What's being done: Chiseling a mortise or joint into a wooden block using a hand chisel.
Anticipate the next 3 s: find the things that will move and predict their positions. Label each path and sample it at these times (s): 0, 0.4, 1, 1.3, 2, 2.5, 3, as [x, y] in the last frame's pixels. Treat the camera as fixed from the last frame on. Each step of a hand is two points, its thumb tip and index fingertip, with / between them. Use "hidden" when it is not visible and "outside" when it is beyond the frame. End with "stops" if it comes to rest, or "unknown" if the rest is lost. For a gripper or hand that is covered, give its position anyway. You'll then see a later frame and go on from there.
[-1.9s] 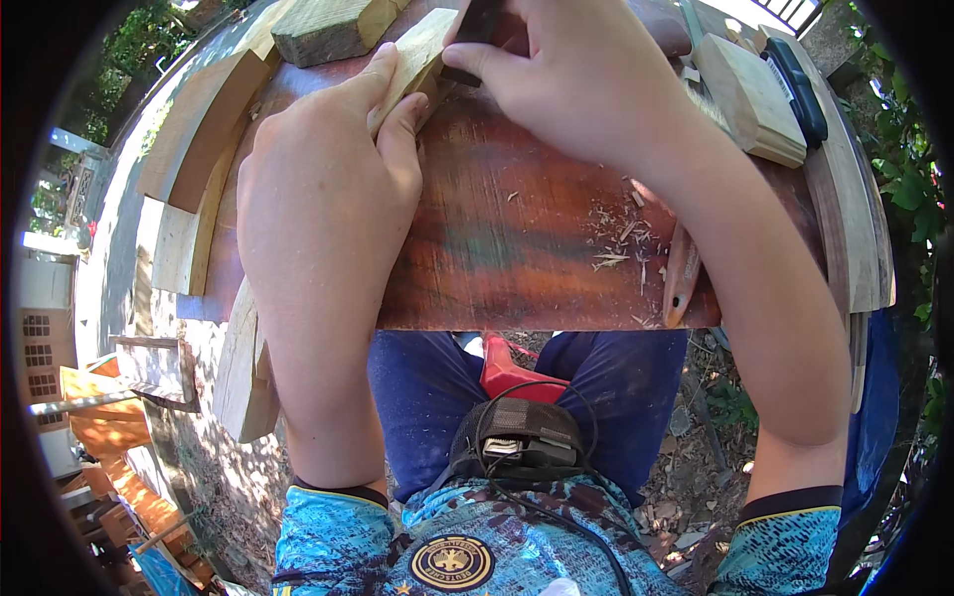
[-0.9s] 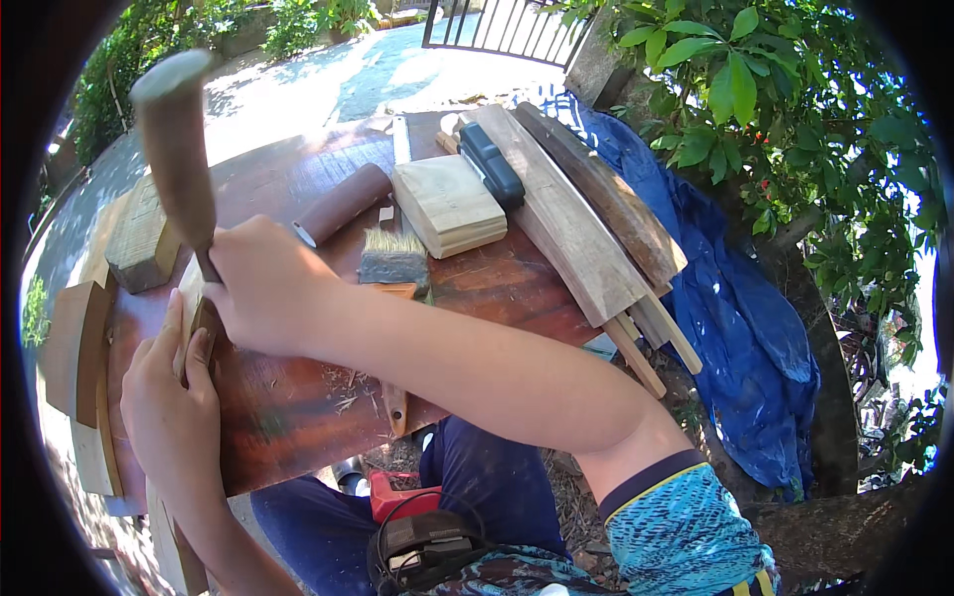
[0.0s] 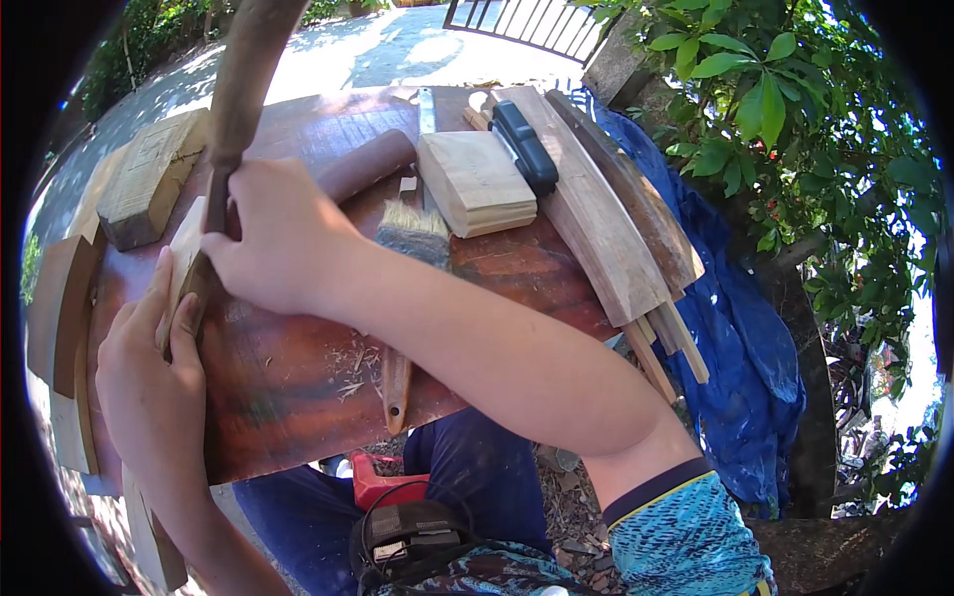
long pale wooden block with mortise: [149, 380] [158, 363] [204, 383] [194, 379] [187, 419] [192, 411] [196, 412]
wood-handled chisel: [224, 164] [299, 111] [355, 127] [362, 112] [334, 146] [348, 172] [370, 156]
left hand: [177, 303]/[159, 254] [202, 291]/[183, 251] [233, 299]/[198, 249] [231, 301]/[211, 253] [283, 381]/[239, 309] [281, 379]/[230, 321] [280, 376]/[235, 320]
right hand: [212, 231]/[233, 223] [246, 204]/[263, 192] [291, 188]/[299, 176] [280, 176]/[298, 176] [252, 287]/[255, 246] [292, 297]/[289, 266] [302, 275]/[300, 249]

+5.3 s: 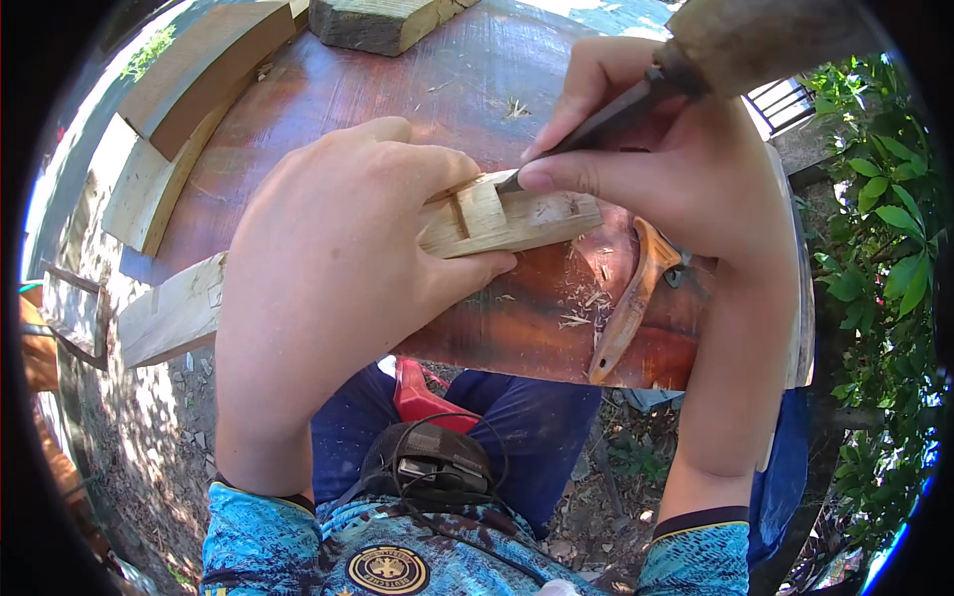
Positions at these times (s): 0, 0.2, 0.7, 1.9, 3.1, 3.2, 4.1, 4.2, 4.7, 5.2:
long pale wooden block with mortise: [350, 246] [352, 246] [324, 236] [233, 184] [286, 247] [284, 251] [345, 218] [331, 207] [285, 227] [275, 226]
wood-handled chisel: [678, 72] [580, 15] [520, 27] outside [610, 80] [615, 79] [656, 82] [617, 61] [515, 48] [623, 16]
left hand: [477, 261]/[461, 177] [474, 256]/[457, 168] [442, 253]/[421, 178] [331, 117]/[283, 119] [417, 134]/[375, 177] [422, 141]/[379, 179] [490, 124]/[446, 146] [458, 114]/[419, 142] [407, 92]/[359, 131] [385, 99]/[339, 136]
right hand: [540, 179]/[573, 146] [497, 145]/[524, 115] [472, 162]/[485, 122] [370, 114]/[368, 68] [506, 149]/[518, 128] [512, 152]/[522, 131] [563, 162]/[582, 139] [533, 131]/[550, 114] [457, 97]/[473, 71] [519, 27]/[513, 20]

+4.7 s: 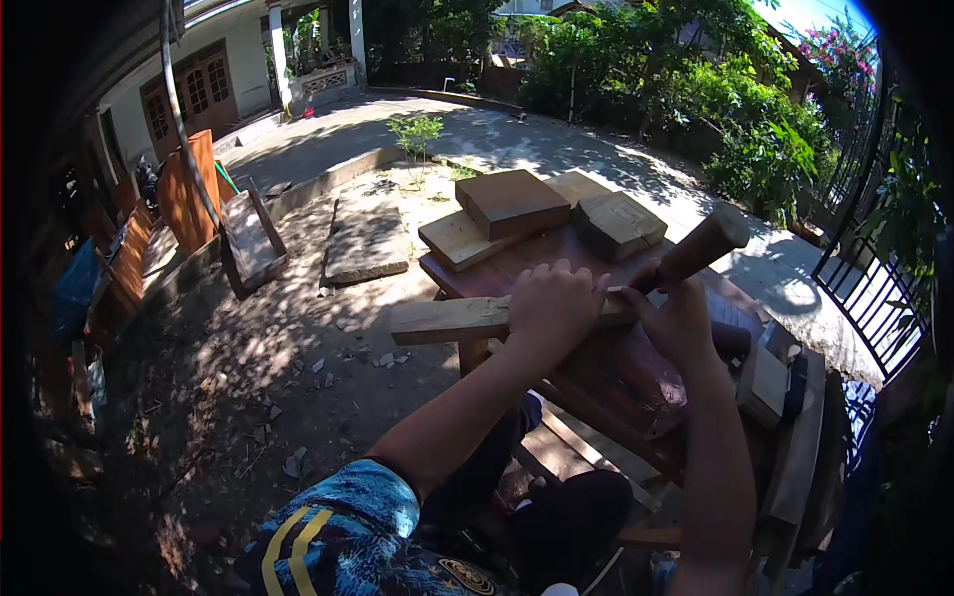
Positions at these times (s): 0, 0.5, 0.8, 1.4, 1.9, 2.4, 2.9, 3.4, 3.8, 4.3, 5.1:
long pale wooden block with mortise: [514, 316] [514, 310] [518, 318] [525, 329] [549, 342] [560, 343] [565, 344] [561, 341] [552, 338] [551, 339] [548, 326]
wood-handled chisel: [657, 274] [710, 262] [682, 261] [687, 267] [709, 261] [702, 279] [701, 258] [734, 258] [694, 257] [731, 276] [711, 267]
left hand: [605, 281]/[573, 291] [594, 280]/[564, 288] [602, 289]/[571, 291] [623, 318]/[594, 292] [628, 323]/[612, 300] [624, 314]/[622, 298] [632, 318]/[627, 296] [635, 329]/[623, 301] [620, 315]/[623, 294] [628, 325]/[614, 298] [625, 326]/[609, 298]
right hand: [626, 292]/[637, 281] [661, 263]/[660, 259] [646, 280]/[649, 269] [652, 281]/[656, 272] [672, 284]/[678, 280] [667, 294]/[673, 287] [675, 293]/[684, 292] [686, 293]/[694, 293] [671, 295]/[683, 296] [678, 294]/[684, 305] [668, 287]/[673, 295]

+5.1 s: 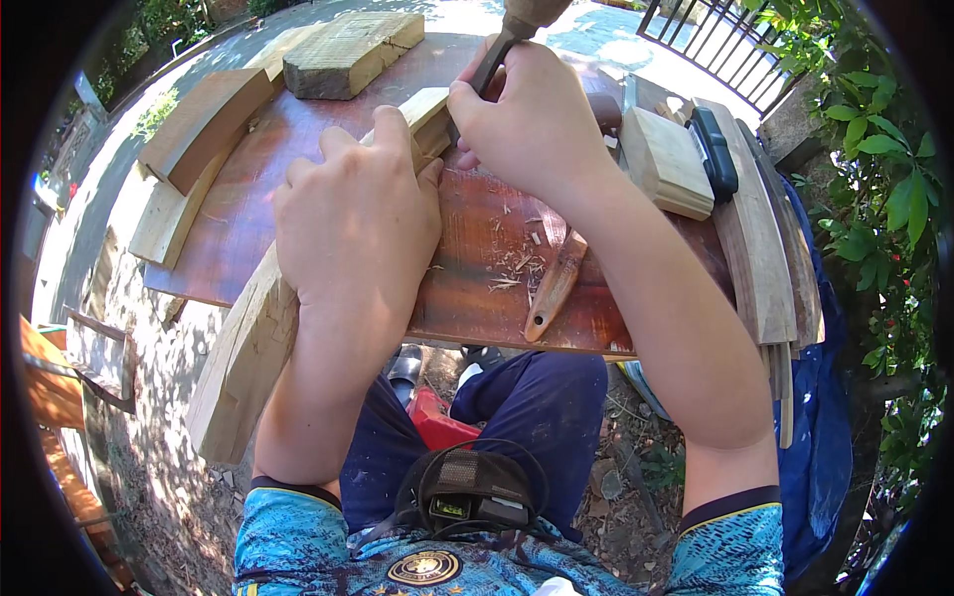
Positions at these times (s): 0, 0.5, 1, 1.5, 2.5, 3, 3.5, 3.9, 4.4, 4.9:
long pale wooden block with mortise: [313, 238] [317, 240] [319, 244] [320, 247] [322, 247] [322, 243] [337, 241] [340, 236] [322, 240] [309, 242]
wood-handled chisel: [516, 28] [532, 25] [533, 18] [541, 22] [551, 21] [554, 40] [580, 30] [549, 37] [512, 59] [470, 71]
left hand: [421, 168]/[374, 146] [422, 165]/[378, 143] [420, 165]/[379, 144] [424, 164]/[380, 142] [428, 160]/[379, 149] [445, 150]/[393, 153] [448, 155]/[406, 154] [445, 153]/[401, 153] [429, 166]/[381, 156] [420, 163]/[377, 148]
right hand: [458, 82]/[473, 90] [471, 88]/[477, 107] [470, 81]/[480, 100] [474, 86]/[485, 108] [477, 87]/[491, 108] [471, 78]/[495, 69] [477, 75]/[500, 73] [462, 83]/[480, 76] [457, 88]/[474, 77] [439, 94]/[445, 79]

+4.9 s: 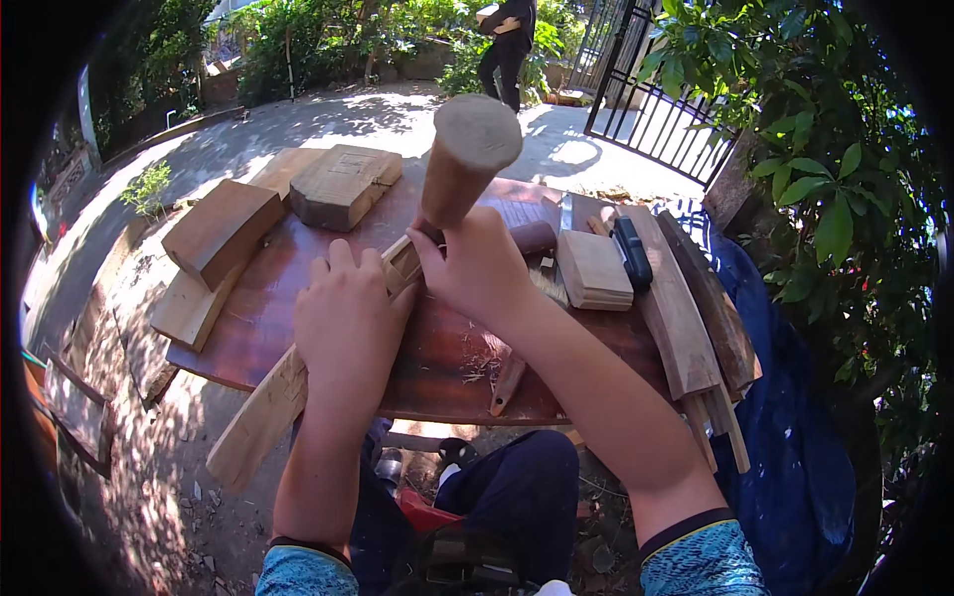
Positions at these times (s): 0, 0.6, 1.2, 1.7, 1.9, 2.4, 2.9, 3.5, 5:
long pale wooden block with mortise: [316, 350] [330, 347] [356, 343] [362, 340] [356, 339] [359, 340] [362, 335] stops
wood-handled chisel: [438, 218] [479, 194] [488, 224] [478, 203] [479, 192] [486, 218] [486, 214] [483, 203] [482, 211]
left hand: [402, 290]/[369, 278] [407, 294]/[372, 279] [416, 281]/[386, 273] [413, 280]/[389, 274] [413, 277]/[386, 271] [411, 278]/[391, 273] [406, 274]/[394, 272] stops
right hand: [416, 236]/[420, 225] [431, 233]/[445, 225] [447, 237]/[459, 232] [445, 230]/[453, 216] [445, 224]/[453, 209] [449, 237]/[460, 229] [450, 229]/[463, 222] stops

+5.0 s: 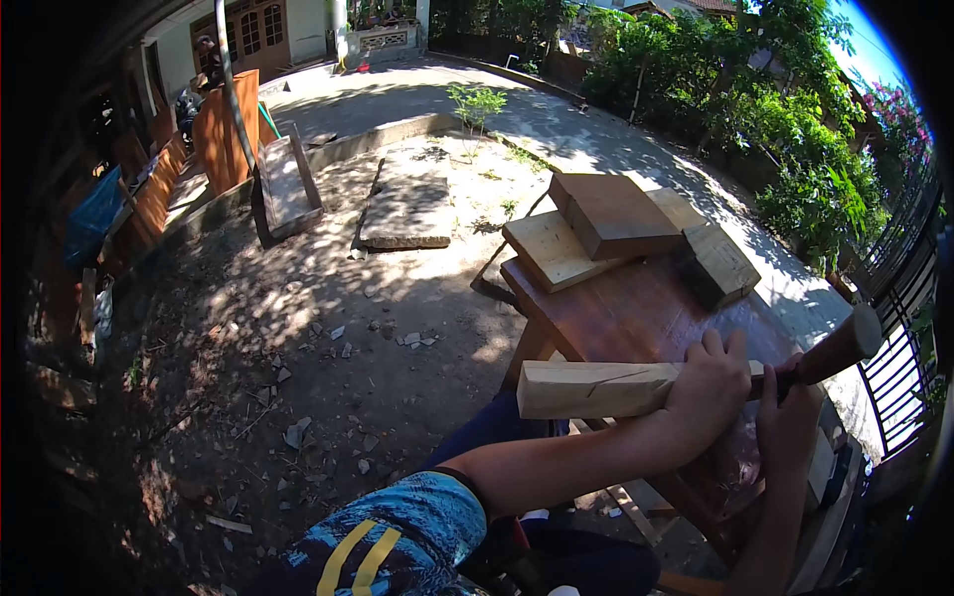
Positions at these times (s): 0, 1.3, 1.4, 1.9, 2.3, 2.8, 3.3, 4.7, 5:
long pale wooden block with mortise: [656, 387] [642, 380] [641, 382] [645, 385] [645, 386] [640, 376] [639, 373] [639, 360] [641, 356]
wood-handled chisel: [794, 372] [818, 355] [831, 341] [829, 348] [830, 348] [821, 351] [821, 344] [794, 356] [794, 352]
left hand: [722, 375]/[716, 367] [722, 380]/[715, 359] [723, 377]/[718, 362] [726, 374]/[722, 365] [722, 381]/[717, 368] [715, 392]/[716, 361] [716, 392]/[719, 358] [698, 370]/[724, 344] [701, 370]/[725, 342]
right hand: [768, 372]/[779, 373] [768, 362]/[777, 366] [778, 356]/[788, 364] [776, 372]/[786, 374] [776, 370]/[782, 377] [767, 364]/[769, 368] [770, 363]/[781, 371] [758, 358]/[752, 377] [754, 359]/[745, 362]

